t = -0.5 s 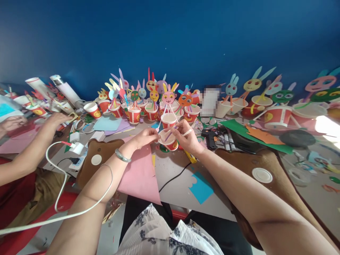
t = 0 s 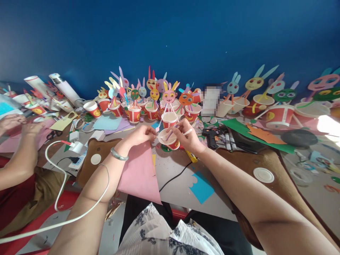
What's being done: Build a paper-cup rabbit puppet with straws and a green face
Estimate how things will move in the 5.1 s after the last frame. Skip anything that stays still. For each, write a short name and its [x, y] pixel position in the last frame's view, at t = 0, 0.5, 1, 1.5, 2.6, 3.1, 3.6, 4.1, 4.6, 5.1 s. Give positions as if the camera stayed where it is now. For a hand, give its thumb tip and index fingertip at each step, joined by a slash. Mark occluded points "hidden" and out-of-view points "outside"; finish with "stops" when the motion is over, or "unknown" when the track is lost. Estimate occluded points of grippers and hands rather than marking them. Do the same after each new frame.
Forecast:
red paper cup with straws: [169, 140] [170, 140] [171, 140] [170, 142] [167, 146] [167, 146] [167, 146] [167, 145] [168, 145] [170, 141]
left hand: [157, 137]/[155, 136] [163, 130]/[158, 137] [165, 130]/[165, 126] [174, 149]/[164, 120] [163, 141]/[170, 145] unknown
right hand: [172, 128]/[176, 128] [171, 129]/[174, 129] [170, 129]/[172, 128] [170, 132]/[171, 130] [166, 139]/[170, 139] [166, 140]/[173, 140] [165, 138]/[174, 140] [166, 137]/[171, 138] [166, 136]/[173, 138] [169, 132]/[174, 133]

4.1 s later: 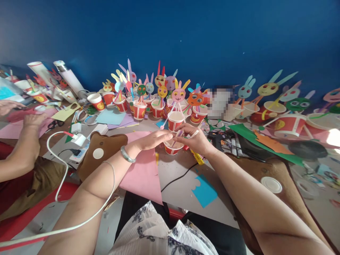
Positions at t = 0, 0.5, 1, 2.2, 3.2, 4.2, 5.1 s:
red paper cup with straws: [173, 145] [174, 146] [177, 141] [170, 131] [172, 132] [179, 146] [179, 147]
left hand: [174, 134]/[176, 142] [173, 132]/[177, 142] [157, 118]/[179, 122] [174, 141]/[174, 130] [177, 143]/[174, 126] [180, 158]/[180, 135] [182, 157]/[181, 138]
right hand: [172, 137]/[177, 139] [173, 136]/[180, 139] [177, 132]/[182, 133] [187, 120]/[187, 122] [191, 126]/[194, 109] [188, 142]/[186, 145] [185, 139]/[184, 145]

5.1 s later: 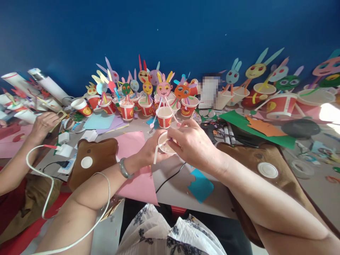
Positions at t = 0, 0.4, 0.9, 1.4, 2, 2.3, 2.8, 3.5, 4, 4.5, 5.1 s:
red paper cup with straws: [167, 145] [166, 143] [168, 144] [168, 144] [166, 142] [166, 142] [161, 135] [160, 137] [158, 137] [161, 140] [167, 129]
left hand: [173, 154]/[169, 134] [173, 152]/[167, 134] [174, 153]/[172, 137] [175, 155]/[174, 137] [173, 155]/[170, 136] [172, 156]/[173, 135] [166, 143]/[167, 130] [148, 152]/[158, 119] [155, 140]/[156, 122] [157, 130]/[157, 133] [157, 131]/[156, 121]
right hand: [172, 136]/[172, 142] [168, 135]/[169, 139] [170, 136]/[170, 139] [171, 136]/[170, 137] [170, 136]/[170, 139] [169, 137]/[165, 136] [177, 110]/[180, 105] [167, 131]/[170, 129] [163, 135]/[168, 130] [159, 149]/[155, 130] [162, 134]/[164, 120]

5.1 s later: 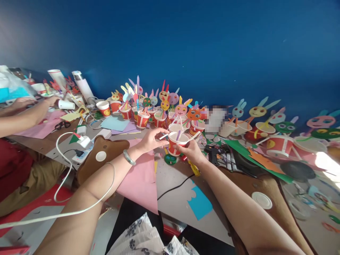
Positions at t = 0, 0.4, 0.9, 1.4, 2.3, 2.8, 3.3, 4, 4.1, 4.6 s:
red paper cup with straws: [177, 143] [177, 145] [175, 145] [176, 144] [173, 141] [174, 142] [174, 144] [180, 156] [179, 155] [177, 154]
left hand: [169, 143]/[169, 134] [167, 138]/[167, 137] [169, 135]/[163, 137] [172, 146]/[171, 133] [175, 150]/[172, 136] [175, 151]/[173, 137] [174, 154]/[174, 137] [180, 170]/[181, 148] [180, 170]/[180, 148] [180, 164]/[178, 147]
right hand: [173, 146]/[175, 135] [171, 149]/[175, 134] [171, 149]/[174, 135] [173, 149]/[176, 134] [189, 148]/[184, 123] [190, 139]/[189, 135] [190, 139]/[190, 135] [184, 149]/[184, 153] [183, 149]/[184, 154] [182, 149]/[180, 154]

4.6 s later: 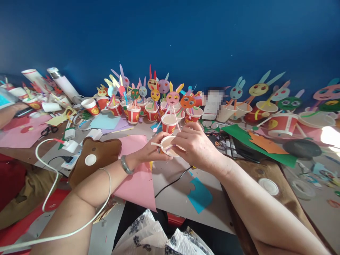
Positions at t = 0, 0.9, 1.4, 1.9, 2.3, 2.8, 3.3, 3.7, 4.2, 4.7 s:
red paper cup with straws: [171, 147] [171, 147] [170, 149] [174, 151] [171, 147] [173, 162] [175, 165] [175, 163] [173, 168] [169, 160]
left hand: [174, 159]/[172, 140] [176, 158]/[173, 140] [173, 160]/[173, 140] [169, 163]/[174, 135] [167, 158]/[176, 128] [170, 177]/[180, 145] [170, 180]/[180, 147] [175, 180]/[180, 145] [173, 179]/[180, 158] [170, 170]/[181, 148]
right hand: [175, 142]/[174, 147] [174, 136]/[172, 137] [171, 134]/[169, 125] [199, 116]/[190, 111] [203, 133]/[198, 135] [216, 203]/[213, 205] [231, 218]/[226, 219] [236, 219]/[230, 219] [244, 217]/[237, 214] [274, 193]/[271, 187]

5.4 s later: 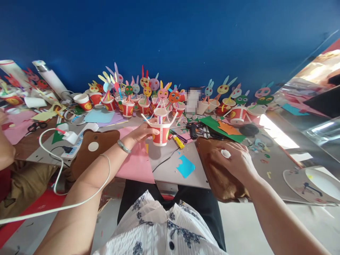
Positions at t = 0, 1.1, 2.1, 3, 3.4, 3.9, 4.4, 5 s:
red paper cup with straws: [160, 132] [161, 140] [163, 144] [162, 146] stops
yellow utility knife: [178, 142] [193, 124] [181, 132] [172, 141] stops
left hand: [160, 131]/[166, 121] [168, 137]/[166, 130] [167, 131]/[166, 135] [168, 135]/[165, 140] [166, 138]/[165, 140] [165, 139]/[165, 140] [167, 138]/[165, 141] [168, 137]/[165, 141]
right hand: [214, 149]/[214, 149] [195, 127]/[196, 125] [177, 137]/[183, 129] [171, 145]/[169, 136] [170, 144]/[169, 135] [170, 143]/[167, 135] [171, 141]/[168, 134] [171, 145]/[170, 138]

